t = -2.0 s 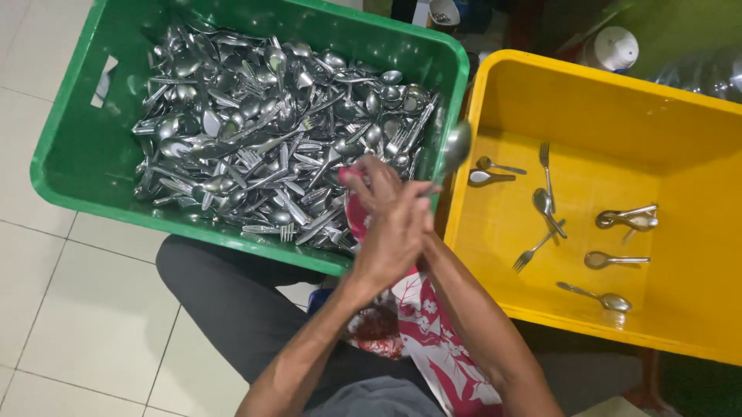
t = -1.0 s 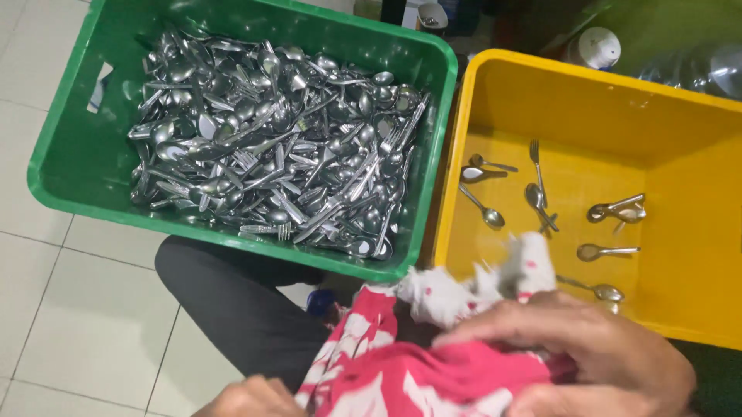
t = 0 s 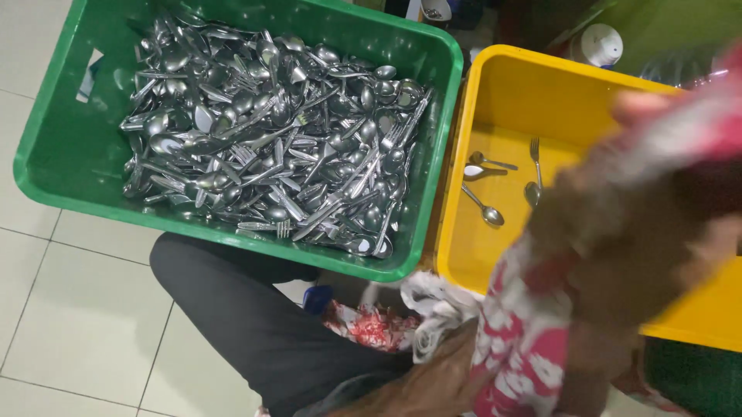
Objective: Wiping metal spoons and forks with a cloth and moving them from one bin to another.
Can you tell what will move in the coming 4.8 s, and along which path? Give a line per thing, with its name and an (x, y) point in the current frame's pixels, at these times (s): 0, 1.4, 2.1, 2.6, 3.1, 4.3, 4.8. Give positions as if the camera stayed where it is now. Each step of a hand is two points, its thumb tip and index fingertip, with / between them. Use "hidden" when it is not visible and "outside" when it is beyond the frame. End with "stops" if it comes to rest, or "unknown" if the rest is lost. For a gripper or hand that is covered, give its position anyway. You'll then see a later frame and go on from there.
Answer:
red and white floral cloth: (545, 278) (424, 265) (430, 301) (403, 278) (407, 284) (416, 301) (410, 280)
small metal spoon: hidden (308, 151) (313, 178) (315, 180) (314, 171) (344, 161) (335, 171)
left hand: (483, 367)/(500, 322) (318, 153)/(322, 155) (295, 171)/(304, 171) (306, 173)/(310, 173) (302, 156)/(307, 161) (334, 181)/(347, 188) (327, 193)/(339, 191)
right hand: (623, 180)/(604, 124) (407, 137)/(403, 132) (355, 167)/(345, 148) (347, 175)/(340, 173) (340, 192)/(335, 187) (352, 162)/(345, 146) (377, 148)/(380, 139)

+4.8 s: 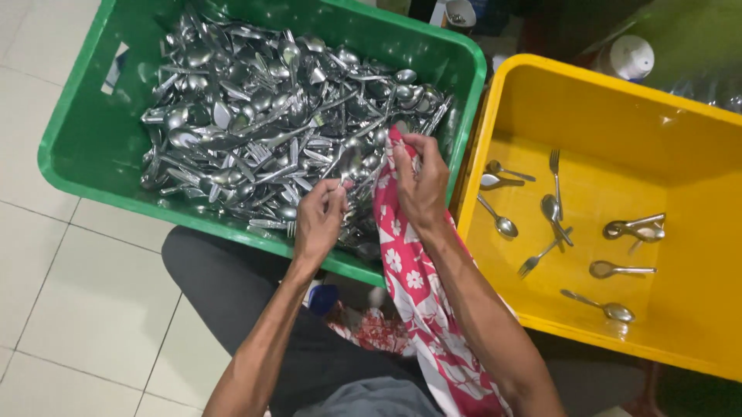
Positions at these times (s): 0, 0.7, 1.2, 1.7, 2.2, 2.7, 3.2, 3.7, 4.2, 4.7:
red and white floral cloth: (420, 284) (412, 282) (423, 295) (423, 306) (414, 299) (417, 299) (415, 294) (415, 295) stops
small metal spoon: (349, 168) (361, 172) (400, 197) (377, 204) (345, 157) (340, 153) (342, 153) (352, 175) (361, 178) (342, 199)
left hand: (339, 190)/(352, 189) (351, 194)/(354, 183) (412, 213)/(402, 205) (355, 160)/(353, 142) (340, 149)/(349, 135) (342, 156)/(357, 146) (332, 172)/(349, 181) (330, 184)/(347, 179) (354, 197)/(360, 177) (332, 147)/(356, 139)
right hand: (393, 147)/(397, 138) (387, 151)/(381, 139) (390, 138)/(388, 150) (366, 152)/(373, 181) (355, 176)/(350, 176) (355, 186)/(353, 196) (374, 163)/(370, 146) (381, 151)/(382, 139) (369, 160)/(367, 156) (368, 170)/(364, 167)

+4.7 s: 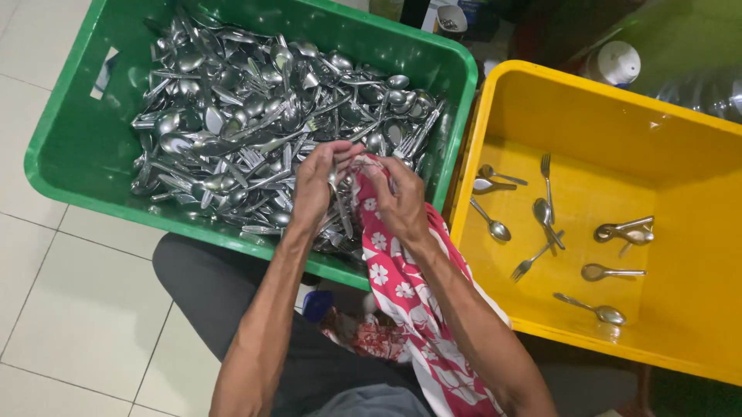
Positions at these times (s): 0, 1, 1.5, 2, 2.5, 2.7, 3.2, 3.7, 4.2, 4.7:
red and white floral cloth: (412, 301) (413, 301) (415, 302) (417, 299) (421, 313) (417, 290) (416, 290) (414, 289) (420, 304) (417, 290)
small metal spoon: (340, 199) (332, 155) (357, 181) (322, 181) (647, 221) stops
left hand: (330, 150)/(353, 143) (325, 148)/(332, 138) (347, 186)/(358, 199) (314, 200)/(326, 192) (408, 172)/(411, 160) (292, 132)/(293, 132) (277, 132)/(274, 127) (286, 133)/(284, 133) (345, 189)/(351, 201) (351, 201)/(357, 212)
right hand: (365, 172)/(362, 170) (346, 189)/(343, 191) (361, 167)/(359, 159) (368, 166)/(368, 163) (373, 181)/(375, 171) (367, 166)/(370, 170) (383, 159)/(371, 164) (373, 163)/(372, 153) (358, 171)/(352, 166) (385, 150)/(386, 143)

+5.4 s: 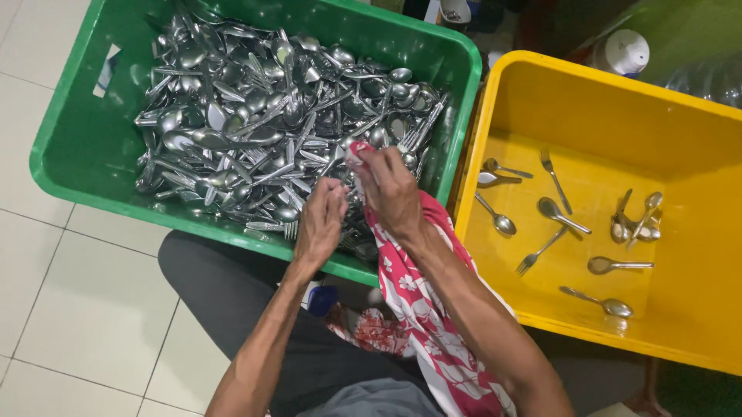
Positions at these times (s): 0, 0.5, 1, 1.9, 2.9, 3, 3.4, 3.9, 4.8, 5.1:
red and white floral cloth: (423, 301) (417, 284) (412, 295) (418, 299) (417, 296) (418, 297) (417, 290) (415, 290) (416, 301) (416, 299)
small metal fork: (347, 176) (345, 167) (348, 182) (348, 175) (301, 130) (331, 160) (350, 177) (355, 181) (365, 199) (336, 186)
left hand: (334, 189)/(346, 191) (337, 188)/(347, 191) (350, 184)/(359, 189) (352, 156)/(351, 171) (298, 157)/(315, 149) (317, 168)/(337, 165) (333, 192)/(351, 188) (341, 195)/(350, 186) (367, 200)/(364, 221) (333, 171)/(338, 198)
right hand: (361, 164)/(362, 156) (386, 154)/(382, 156) (361, 170)/(360, 167) (353, 170)/(351, 176) (372, 155)/(358, 169) (364, 155)/(355, 154) (376, 143)/(372, 133) (370, 146)/(365, 145) (359, 169)/(356, 169) (344, 184)/(344, 190)

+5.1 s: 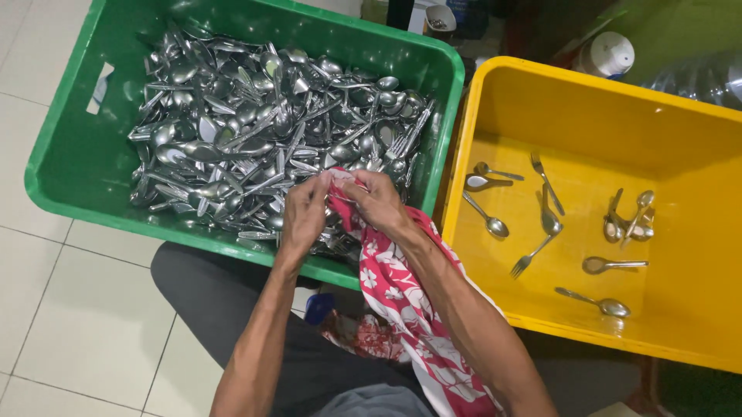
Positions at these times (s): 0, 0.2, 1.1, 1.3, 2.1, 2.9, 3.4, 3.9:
red and white floral cloth: (408, 303) (407, 304) (415, 305) (411, 306) (413, 309) (410, 303) (410, 298) (398, 284)
small metal fork: (329, 192) (301, 176) (349, 193) (336, 205) (587, 220) stops
metal teaspoon: hidden hidden hidden hidden hidden hidden (290, 79) (356, 180)
left hand: (325, 177)/(331, 204) (289, 160)/(312, 157) (339, 204)/(351, 216) (322, 207)/(332, 213) (397, 168)/(399, 161) (365, 150)/(353, 131) (287, 80)/(283, 83) (334, 149)/(332, 152)
right hand: (336, 191)/(336, 196) (324, 203)/(328, 212) (352, 171)/(357, 166) (348, 171)/(354, 169) (341, 206)/(349, 202) (355, 201)/(356, 201) (361, 184)/(367, 176) (363, 178)/(364, 161)

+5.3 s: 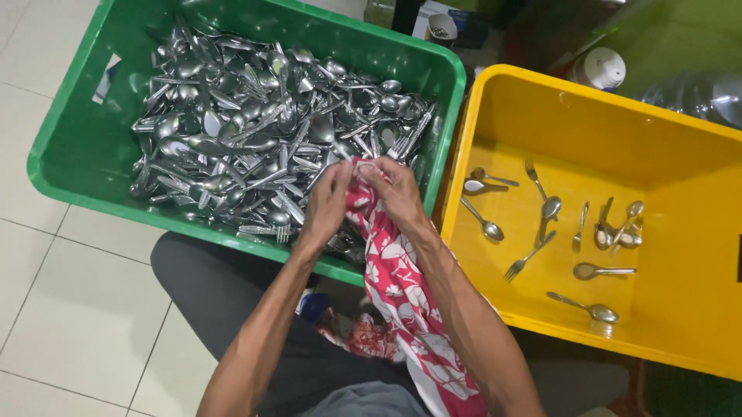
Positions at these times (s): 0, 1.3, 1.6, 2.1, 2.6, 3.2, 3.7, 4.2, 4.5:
red and white floral cloth: (406, 295) (415, 307) (410, 292) (409, 304) (404, 296) (402, 299) (405, 300) (410, 306) (411, 303)
metal teaspoon: (351, 171) (343, 180) (354, 196) (344, 194) (348, 193) (342, 168) (305, 139) (348, 190) (306, 171)
left hand: (353, 167)/(362, 178) (346, 197)/(351, 212) (337, 199)/(355, 202) (333, 193)/(344, 198) (351, 194)/(338, 190) (332, 145)/(358, 160) (304, 150)/(323, 152) (337, 195)/(350, 172) (300, 194)/(295, 164)
right hand: (359, 174)/(357, 170) (352, 168)/(345, 159) (382, 158)/(376, 154) (359, 165)/(356, 167) (348, 176)/(352, 181) (342, 189)/(341, 174) (345, 192)/(339, 185) (361, 174)/(358, 169) (357, 177)/(357, 177)

